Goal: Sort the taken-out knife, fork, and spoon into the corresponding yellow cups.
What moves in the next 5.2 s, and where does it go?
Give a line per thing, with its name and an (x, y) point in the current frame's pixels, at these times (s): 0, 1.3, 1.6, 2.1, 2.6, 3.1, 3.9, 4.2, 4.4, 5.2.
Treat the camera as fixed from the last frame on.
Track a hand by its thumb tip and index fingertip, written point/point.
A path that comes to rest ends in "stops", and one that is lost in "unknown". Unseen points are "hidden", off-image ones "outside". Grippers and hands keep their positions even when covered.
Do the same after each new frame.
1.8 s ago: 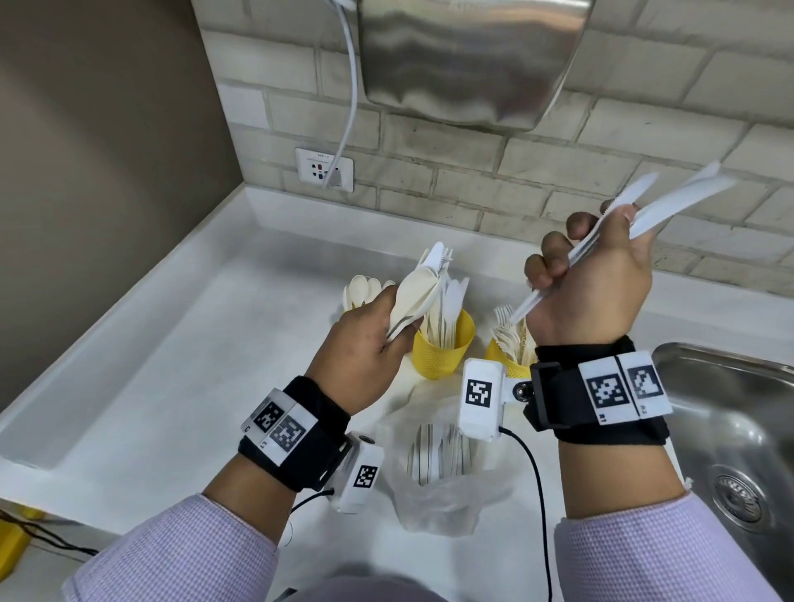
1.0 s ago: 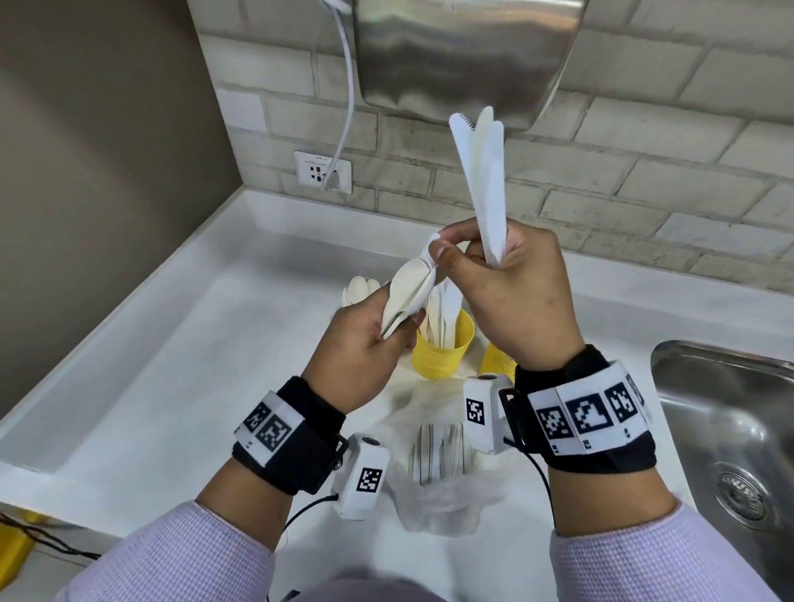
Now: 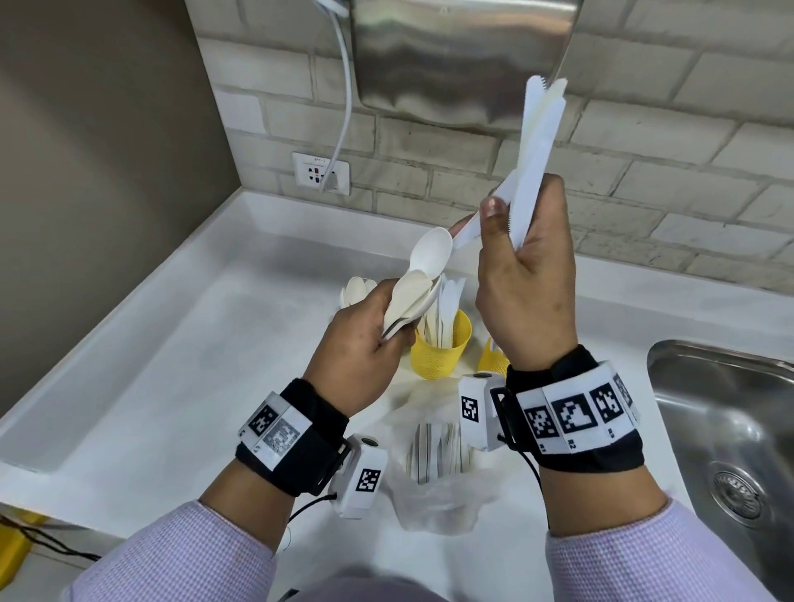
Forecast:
bunch of white plastic knives: (525, 205) (451, 230) (526, 217) (496, 229) (497, 221) (517, 228) (591, 245) (457, 266) (433, 266) (492, 265)
bunch of plastic cutlery, mostly forks: (413, 288) (395, 301) (397, 292) (399, 300) (404, 307) (413, 304) (409, 297) (398, 292) (396, 298) (402, 287)
left hand: (400, 327)/(416, 307) (418, 311)/(420, 327) (414, 307)/(407, 326) (421, 314)/(423, 320) (413, 324)/(418, 326) (409, 329)/(419, 317) (389, 320)/(401, 286) (381, 316)/(390, 287) stops
right hand: (496, 198)/(498, 208) (424, 235)/(425, 268) (469, 206)/(465, 238) (453, 245)/(443, 257) (457, 245)/(458, 253) (474, 222)/(465, 244) (537, 217)/(540, 234) (421, 288)/(439, 287) (420, 294)/(436, 289) (442, 263)/(456, 295)

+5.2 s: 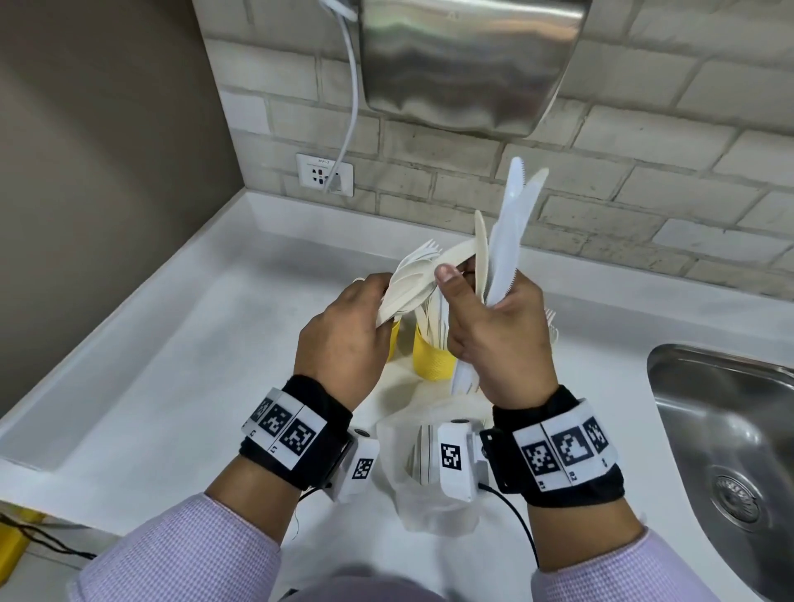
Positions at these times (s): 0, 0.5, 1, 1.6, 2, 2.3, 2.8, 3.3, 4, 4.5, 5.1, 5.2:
bunch of white plastic knives: (499, 267) (586, 280) (598, 291) (602, 275) (623, 250) (592, 216) (467, 282) (539, 281) (446, 306) hidden hidden hidden
bunch of plastic cutlery, mostly forks: (407, 288) (412, 286) (425, 291) (435, 310) (402, 283) (393, 312) (375, 330) (377, 312) (390, 308) (404, 291) (404, 306) (404, 306)
pair of white plastic spoons: hidden hidden hidden hidden hidden hidden hidden hidden hidden hidden (493, 252) (550, 247)
left hand: (387, 317)/(394, 284) (427, 315)/(447, 290) (431, 315)/(443, 313) (397, 329)/(450, 252) (422, 294)/(446, 309) (414, 311)/(431, 319) (398, 328)/(417, 324) (397, 307)/(413, 299) (408, 308)/(430, 300) (404, 331)/(413, 343) (423, 318)/(436, 311) (418, 317)/(432, 310)
right hand: (448, 265)/(463, 296) (586, 245)/(577, 253) (602, 257)/(582, 265) (573, 234)/(568, 289) (570, 212)/(575, 263) (521, 191)/(528, 246) (424, 279)/(424, 307) (501, 272)/(494, 304) (438, 295)/(466, 290) (391, 309)/(413, 306) (533, 216)/(512, 239) (598, 214)/(559, 223)

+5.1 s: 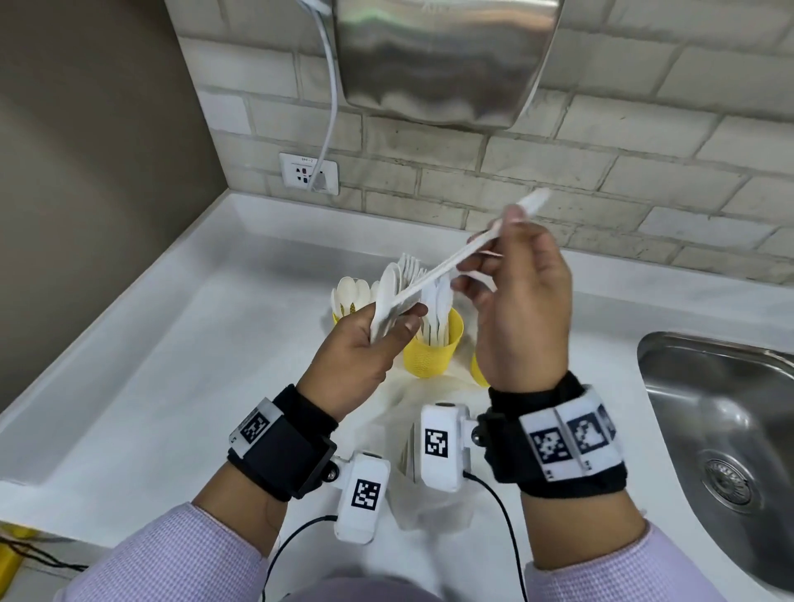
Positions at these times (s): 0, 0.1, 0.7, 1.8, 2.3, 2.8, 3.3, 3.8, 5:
bunch of plastic cutlery, mostly forks: (390, 304) (389, 303) (399, 296) (399, 283) (409, 276) (398, 281) (409, 299) (296, 294) (385, 309)
pair of white plastic spoons: (474, 246) (531, 240) (453, 274) (513, 277) (471, 270) (492, 267) (461, 270) (444, 290) hidden
left hand: (408, 316)/(422, 308) (404, 314)/(417, 306) (407, 330)/(427, 311) (420, 310)/(429, 289) (410, 290)/(425, 319) (399, 295)/(421, 295) (418, 323)/(432, 318) (310, 298)/(315, 304) (377, 312)/(391, 332)
right hand: (513, 209)/(493, 232) (577, 204)/(539, 214) (419, 286)/(424, 282) (533, 251)/(516, 244) (424, 273)/(426, 286) (454, 262)/(453, 296) (430, 277)/(433, 285) (436, 284)/(429, 276) (396, 279)/(402, 306)

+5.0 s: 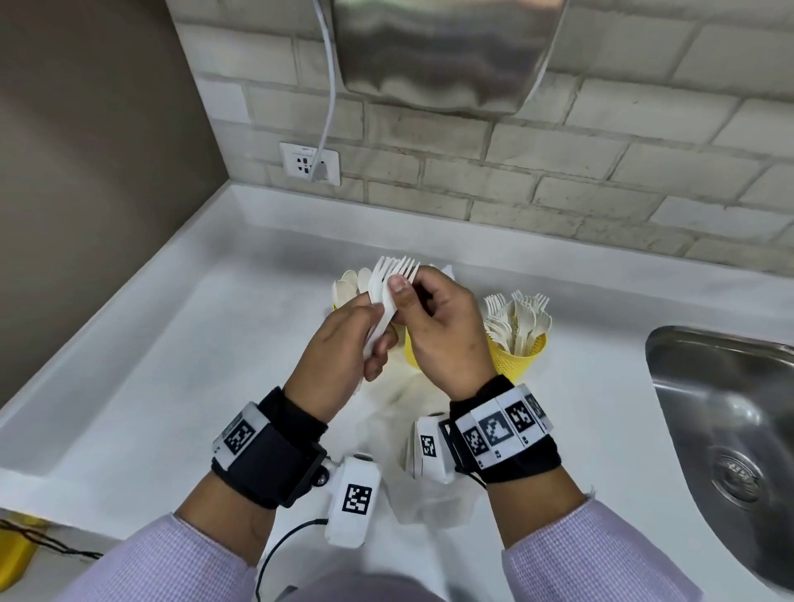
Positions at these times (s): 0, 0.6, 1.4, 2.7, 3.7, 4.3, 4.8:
bunch of plastic cutlery, mostly forks: (383, 304) (482, 313) (606, 307) hidden hidden hidden hidden
clear plastic bag: (416, 465) (416, 465) (416, 465) (416, 465) (429, 437) stops
left hand: (375, 307)/(390, 327) (476, 326)/(466, 356) (457, 352)/(456, 331) (446, 344)/(451, 331) (428, 450)/(428, 402) (424, 450)/(407, 453) (466, 436)/(431, 447)
right hand: (394, 273)/(401, 301) (501, 300)/(497, 290) (626, 284)/(624, 278) (514, 353)/(560, 295) (459, 458)/(472, 476) (482, 452)/(489, 466) (467, 464)/(461, 432)

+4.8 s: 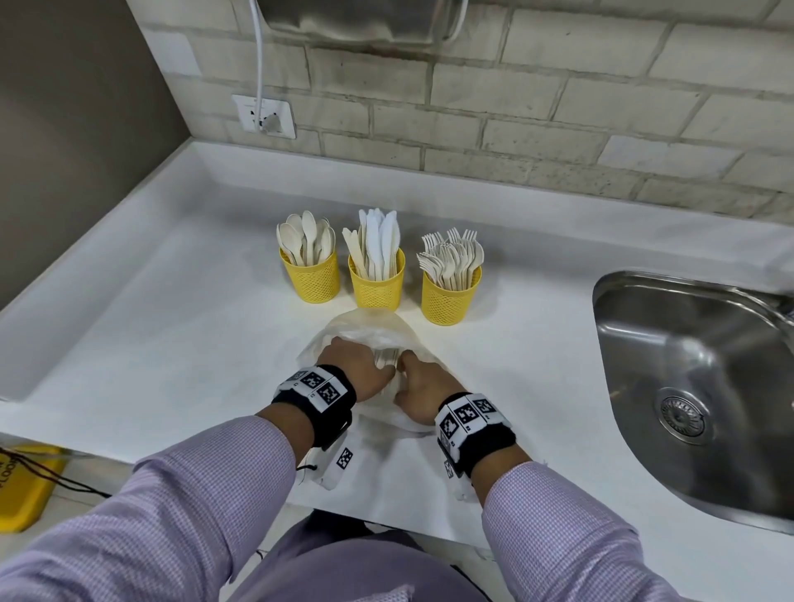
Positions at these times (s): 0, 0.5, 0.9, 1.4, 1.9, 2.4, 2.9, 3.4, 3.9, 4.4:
clear plastic bag: (376, 370) (385, 371) (392, 376) (409, 375) (403, 372) (399, 382) stops
bunch of mixed plastic cutlery: (382, 362) (385, 361) (385, 363) (389, 360) (271, 261) (369, 234) (396, 257) (378, 247) (357, 255) (313, 245)
left hand: (399, 364)/(372, 378) (384, 369)/(375, 362) (370, 376)/(369, 367) (387, 383)/(381, 373) (308, 250)/(310, 259) (423, 254)/(414, 231) (421, 294)/(427, 286) (407, 287)/(418, 294) (391, 296)/(407, 281) (351, 292)/(366, 286)
right hand: (400, 389)/(400, 364) (400, 399)/(380, 363) (412, 355)/(415, 363) (448, 336)/(435, 351) (449, 365)/(455, 383) (415, 276)/(367, 316) (413, 291)/(376, 283) (431, 270)/(409, 300) (417, 256)/(421, 241) (386, 206)/(381, 208)

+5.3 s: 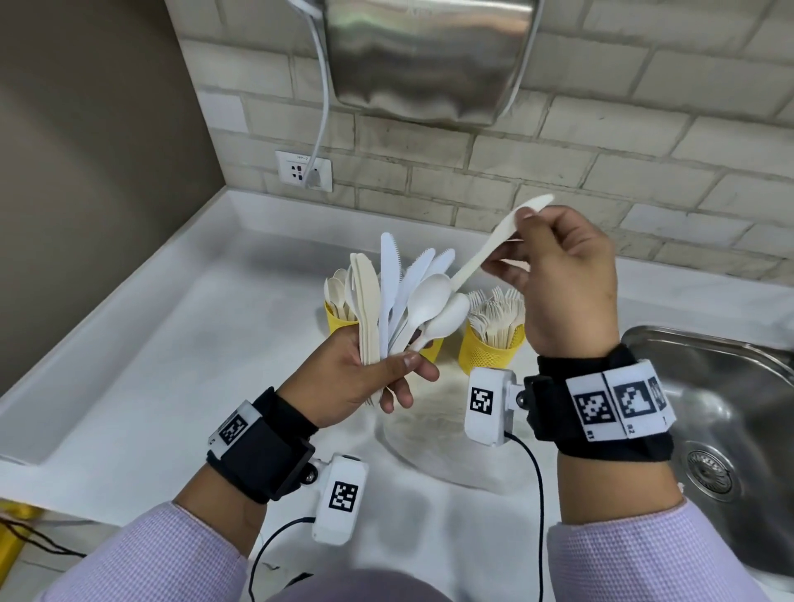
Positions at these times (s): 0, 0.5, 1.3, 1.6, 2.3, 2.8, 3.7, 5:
bunch of mixed plastic cutlery: (395, 310) (364, 298) (369, 293) (369, 293) (378, 298) (382, 297) (379, 295) (363, 280)
bunch of cream and white plastic knives: (496, 242) (476, 247) (457, 239) (463, 238) (469, 239) (520, 221) (516, 215) (425, 270)
left hand: (415, 354)/(427, 349) (385, 339)/(404, 335) (397, 338)/(414, 330) (393, 333)/(413, 326) (401, 339)/(415, 335) (404, 340)/(411, 345) (399, 337)/(405, 341) (389, 325)/(411, 326)
right hand: (526, 214)/(512, 228) (458, 239)/(445, 233) (423, 248)/(413, 241) (427, 236)/(420, 247) (443, 239)/(436, 260) (528, 203)/(504, 205) (481, 202)/(474, 218) (394, 289)/(417, 312)

